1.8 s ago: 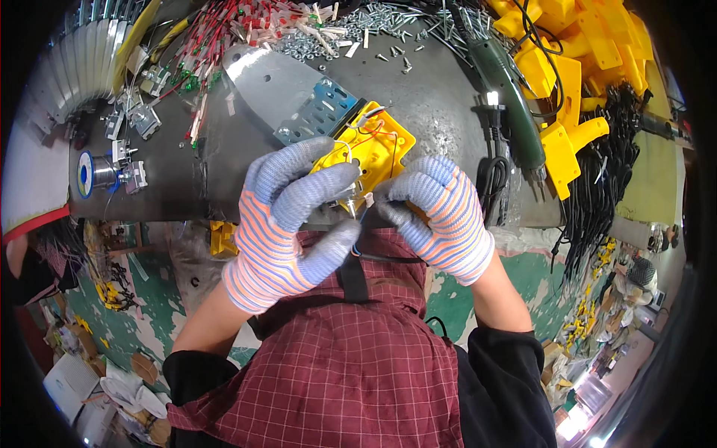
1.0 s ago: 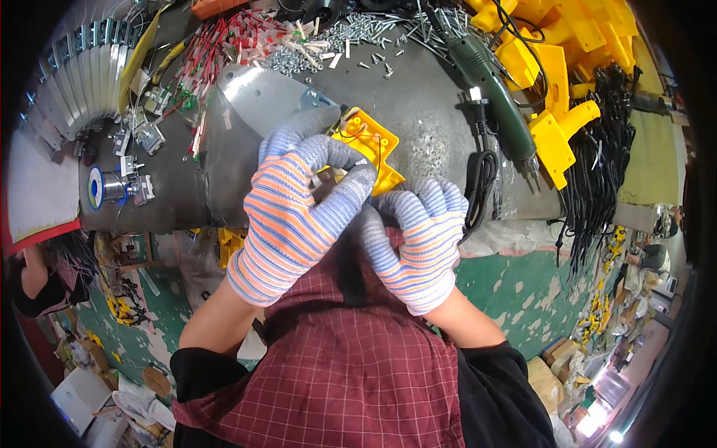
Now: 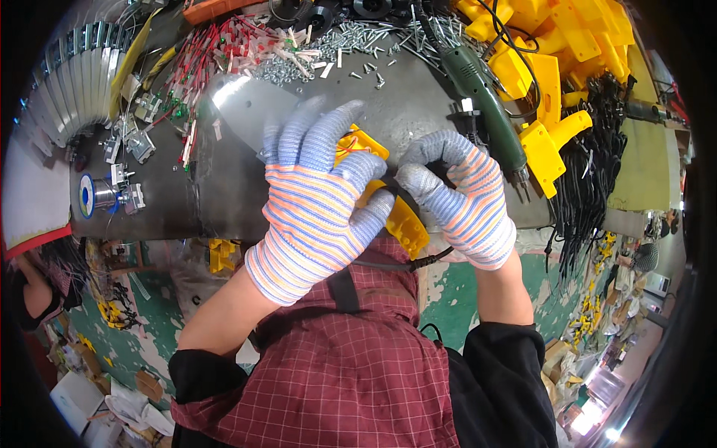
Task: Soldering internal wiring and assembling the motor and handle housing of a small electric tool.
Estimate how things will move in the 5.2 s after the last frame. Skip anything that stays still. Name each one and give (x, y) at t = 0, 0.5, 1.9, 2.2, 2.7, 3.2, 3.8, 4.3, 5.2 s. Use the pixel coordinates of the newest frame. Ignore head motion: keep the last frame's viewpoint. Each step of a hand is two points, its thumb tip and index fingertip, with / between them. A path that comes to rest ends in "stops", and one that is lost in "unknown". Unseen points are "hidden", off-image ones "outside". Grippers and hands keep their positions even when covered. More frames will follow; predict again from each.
yellow tool housing with metal plate: (350, 146) (332, 156) (313, 172) stops
soldering iron: outside outside outside outside outside (479, 122) (460, 130) (459, 130) (454, 133)
solder wire strand: hidden hidden (197, 285) (254, 257) (242, 211) (276, 214) (290, 208) (295, 206) (304, 205)
small white insulating sleeve: (391, 170) (399, 177) (429, 133) stops
left hand: (369, 191)/(366, 168) (341, 246)/(316, 208) (280, 314)/(276, 295) (246, 274)/(233, 262) (235, 235)/(224, 217) (256, 224)/(245, 213) (265, 216)/(257, 204) (275, 213)/(267, 202) (293, 217)/(287, 203)
right hand: (401, 178)/(402, 166) (412, 175)/(415, 165) (302, 321)/(296, 304) (362, 71)/(348, 45) outside (529, 94)/(515, 85) (508, 98)/(504, 89) (506, 97)/(503, 93) (501, 97)/(497, 101)

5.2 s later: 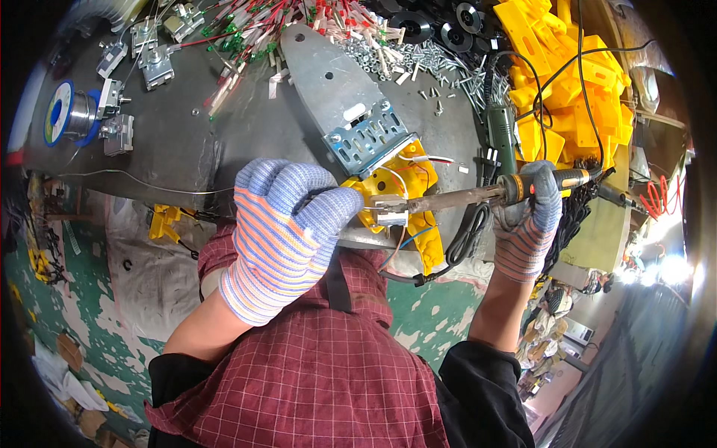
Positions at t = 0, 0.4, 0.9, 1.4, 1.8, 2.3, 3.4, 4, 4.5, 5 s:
yellow tool housing with metal plate: (381, 177) (381, 177) (381, 177) (381, 177) (381, 177) (381, 177) (381, 177) (365, 201) (367, 202) (378, 211)
solder wire strand: (365, 207) (214, 186) (184, 100) stops
left hand: (340, 214)/(347, 199) (328, 178)/(324, 165) (409, 151)/(414, 142) (414, 188)/(421, 185) (392, 195)/(411, 187) (392, 204)/(412, 186) (398, 201)/(412, 181) (404, 207)/(415, 182) (411, 214)/(411, 184) (408, 217)/(406, 188)
right hand: (543, 171)/(533, 170) (541, 170)/(528, 168) (532, 170)/(523, 166) (531, 170)/(518, 164) (530, 170)/(517, 166) (533, 180)/(524, 169) (534, 178)/(527, 171) (530, 171)/(523, 170) (542, 179)/(534, 171) (532, 176)/(524, 164)

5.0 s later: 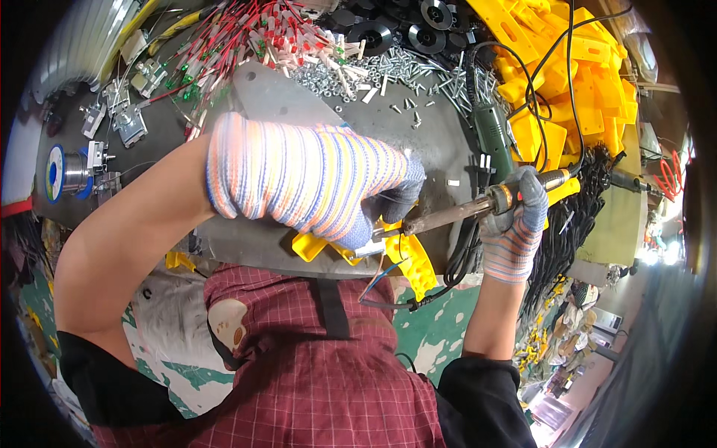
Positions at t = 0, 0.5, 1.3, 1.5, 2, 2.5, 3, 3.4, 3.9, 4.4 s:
yellow tool housing with metal plate: (345, 246) (387, 226) (387, 226) (387, 226) (387, 226) (387, 226) (387, 226) (363, 201) (386, 189) (400, 185)
soldering iron: (504, 197) (503, 197) (503, 197) (503, 198) (519, 193) (528, 31) outside (411, 10) stops
left hand: (379, 248)/(379, 216) (374, 244)/(378, 216) (359, 236)/(370, 218) (358, 241)/(367, 218) (365, 241)/(371, 215) (367, 256)/(363, 224) (325, 139)/(322, 91) (342, 273)/(344, 241) (402, 244)/(399, 209) (408, 225)/(412, 210)
right hand: (529, 179)/(521, 166) (529, 181)/(520, 168) (526, 181)/(518, 168) (528, 182)/(518, 169) (549, 178)/(536, 174) (501, 46)/(525, 32) (424, 0)/outside (414, 268)/(418, 239) (427, 223)/(428, 213) (465, 194)/(471, 177)

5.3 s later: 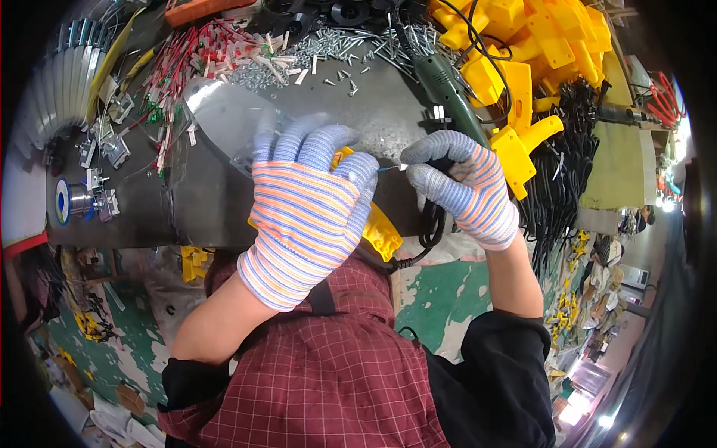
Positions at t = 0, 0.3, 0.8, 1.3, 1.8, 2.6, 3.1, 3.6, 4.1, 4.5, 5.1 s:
yellow tool housing with metal plate: (338, 159) (339, 159) (339, 159) (339, 159) (339, 159) (335, 187) (322, 166) stops
small white insulating sleeve: (403, 167) (396, 169) (387, 173) (377, 177) hidden hidden hidden hidden hidden hidden hidden
black power cord with plug: (432, 224) (432, 224) (432, 224) (432, 224) (432, 224) (445, 193) (451, 172) (439, 185) (424, 201) stops
left hand: (361, 183)/(363, 164) (362, 185)/(363, 166) (362, 187)/(355, 170) (352, 189)/(346, 176) (365, 191)/(357, 171) (360, 140)/(351, 132) (343, 127)/(333, 120) (343, 137)/(337, 125) (334, 148)/(330, 125) (339, 140)/(336, 123) (331, 140)/(328, 130)
right hand: (413, 175)/(407, 161) (413, 177)/(405, 162) (400, 176)/(390, 164) (398, 176)/(391, 160) (387, 184)/(391, 169) (381, 256)/(387, 235) (362, 169)/(363, 139) (373, 141)/(372, 127) (371, 110)/(375, 106) (366, 121)/(371, 111) (387, 143)/(392, 113)

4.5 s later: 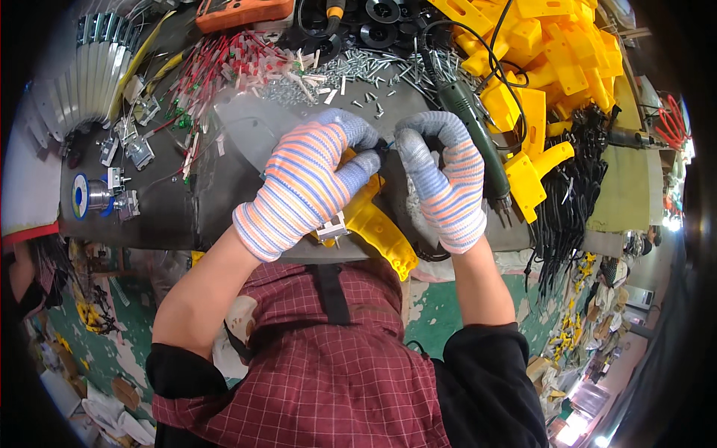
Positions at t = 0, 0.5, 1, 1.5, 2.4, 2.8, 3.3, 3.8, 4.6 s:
soldering iron: (335, 9) (335, 9) (335, 9) (335, 9) outside (534, 195) (469, 175) stops
solder wire strand: (159, 181) (159, 181) (159, 181) (159, 181) (159, 181) (222, 194) (310, 212) (321, 216) (336, 218)
left hand: (367, 162)/(365, 145) (360, 162)/(357, 151) (369, 172)/(365, 151) (365, 163)/(365, 145) (259, 155)/(264, 135) (277, 148)/(279, 133) (292, 223)/(291, 210) (297, 221)/(302, 209) (306, 225)/(317, 217)
right hand: (395, 147)/(399, 137) (413, 168)/(420, 141) (430, 151)/(439, 135) (400, 152)/(399, 141) (457, 28)/outside (567, 175)/(548, 162) (502, 158)/(490, 148) (499, 154)/(484, 151) (495, 154)/(483, 149)

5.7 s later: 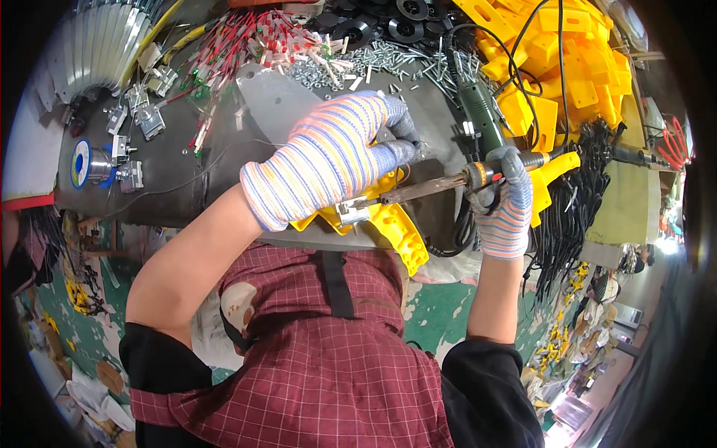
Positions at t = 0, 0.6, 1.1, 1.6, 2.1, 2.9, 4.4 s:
soldering iron: (482, 174) (483, 172) (484, 173) (484, 174) (485, 176) (484, 173) outside
left hand: (398, 151)/(398, 138) (371, 162)/(377, 151) (373, 184)/(382, 167) (356, 187)/(364, 173) (350, 191)/(353, 180) (347, 189)/(355, 176) (349, 199)/(356, 185)
right hand: (513, 153)/(501, 153) (510, 156)/(498, 156) (512, 156)/(497, 156) (512, 157)/(498, 156) (513, 157)/(499, 159) (510, 150)/(496, 155) outside

